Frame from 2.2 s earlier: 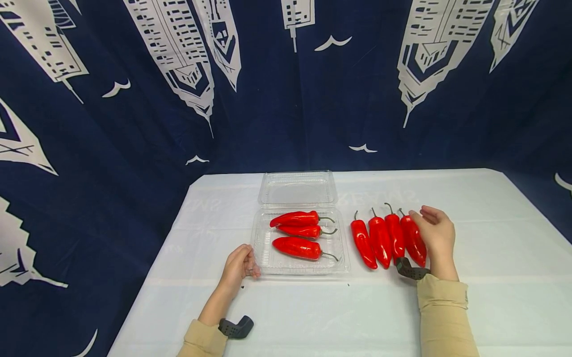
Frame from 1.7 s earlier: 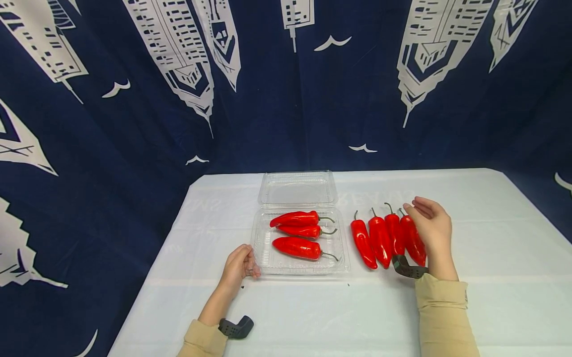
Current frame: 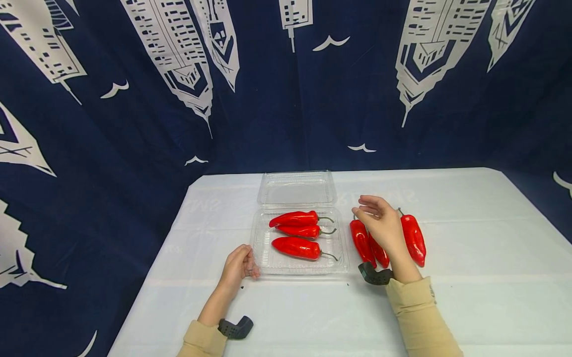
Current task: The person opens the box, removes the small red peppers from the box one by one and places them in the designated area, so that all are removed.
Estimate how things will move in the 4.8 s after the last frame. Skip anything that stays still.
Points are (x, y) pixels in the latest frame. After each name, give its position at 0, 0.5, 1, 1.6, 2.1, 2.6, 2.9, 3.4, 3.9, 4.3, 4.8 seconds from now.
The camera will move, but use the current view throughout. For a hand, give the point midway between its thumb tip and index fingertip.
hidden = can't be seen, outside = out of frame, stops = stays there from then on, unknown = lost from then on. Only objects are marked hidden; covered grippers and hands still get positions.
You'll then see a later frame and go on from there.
right hand: (364, 203) (349, 209) (339, 215) (331, 220) (325, 225) (319, 231) (316, 237) (312, 240) (310, 243) (309, 245) (310, 248)

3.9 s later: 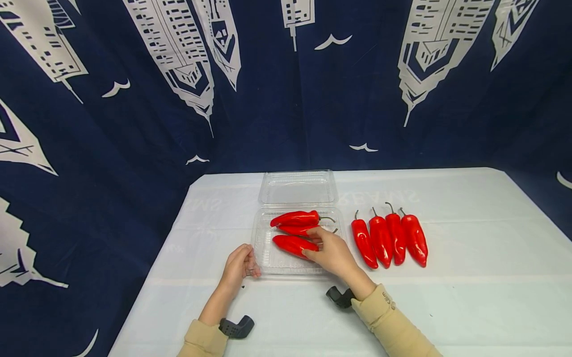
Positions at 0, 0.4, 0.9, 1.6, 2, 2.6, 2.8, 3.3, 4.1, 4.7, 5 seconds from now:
small red pepper: (298, 246) (297, 245) (297, 245) (297, 244) (298, 242) (301, 241) (302, 240) (305, 236) (318, 228) (334, 223) (344, 221)
right hand: (311, 243) (311, 245) (311, 248) (312, 244) (313, 239) (318, 232) (318, 231) (321, 227) (335, 214) (352, 207) (363, 205)

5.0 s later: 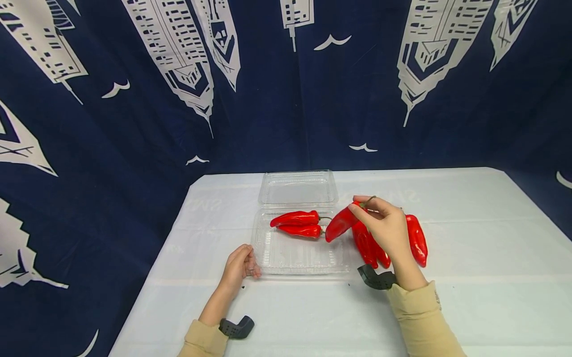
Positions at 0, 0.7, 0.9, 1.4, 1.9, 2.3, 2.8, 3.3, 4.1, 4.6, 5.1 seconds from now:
small red pepper: (343, 221) (360, 218) (365, 217) (382, 215) (399, 215) (412, 215) (423, 217) (432, 219) (445, 227) (446, 231) (445, 234)
right hand: (363, 205) (376, 198) (381, 197) (402, 193) (421, 191) (435, 190) (447, 191) (452, 192) (463, 199) (464, 203) (459, 206)

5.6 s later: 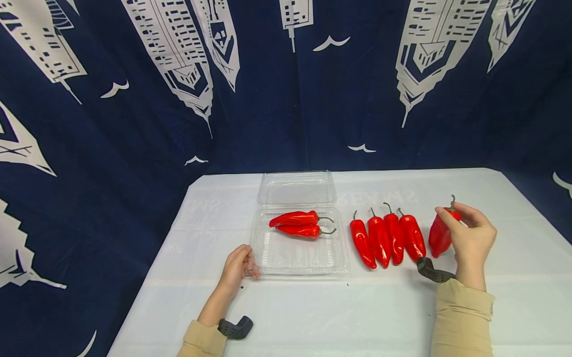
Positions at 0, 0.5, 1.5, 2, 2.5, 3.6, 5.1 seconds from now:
small red pepper: (441, 233) (444, 238) (435, 236) (433, 237) stops
right hand: (454, 205) (452, 208) (440, 208) (438, 210) stops

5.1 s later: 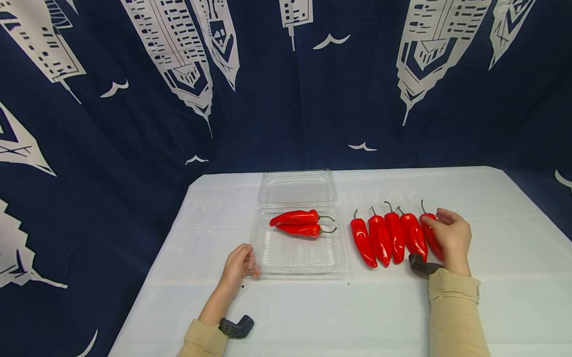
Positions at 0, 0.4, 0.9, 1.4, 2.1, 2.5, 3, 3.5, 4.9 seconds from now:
right hand: (440, 213) (439, 213) (438, 213) (445, 206) (435, 190) (413, 187) (385, 189) (365, 196) (334, 209)

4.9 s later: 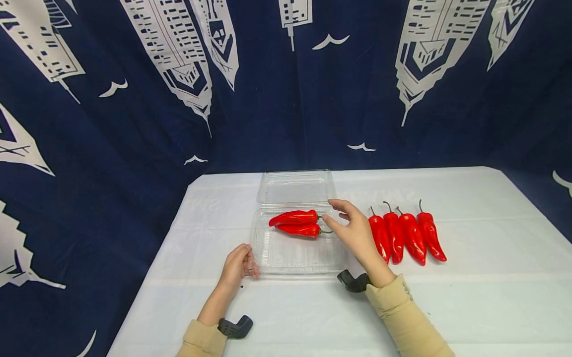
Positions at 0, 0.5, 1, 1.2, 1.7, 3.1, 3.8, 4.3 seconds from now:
small red pepper: (300, 230) (300, 230) (300, 230) (300, 230) (298, 231) (291, 253) stops
right hand: (333, 209) (322, 218) (319, 221) (318, 222) (315, 226) (308, 240) (306, 249) (305, 251)

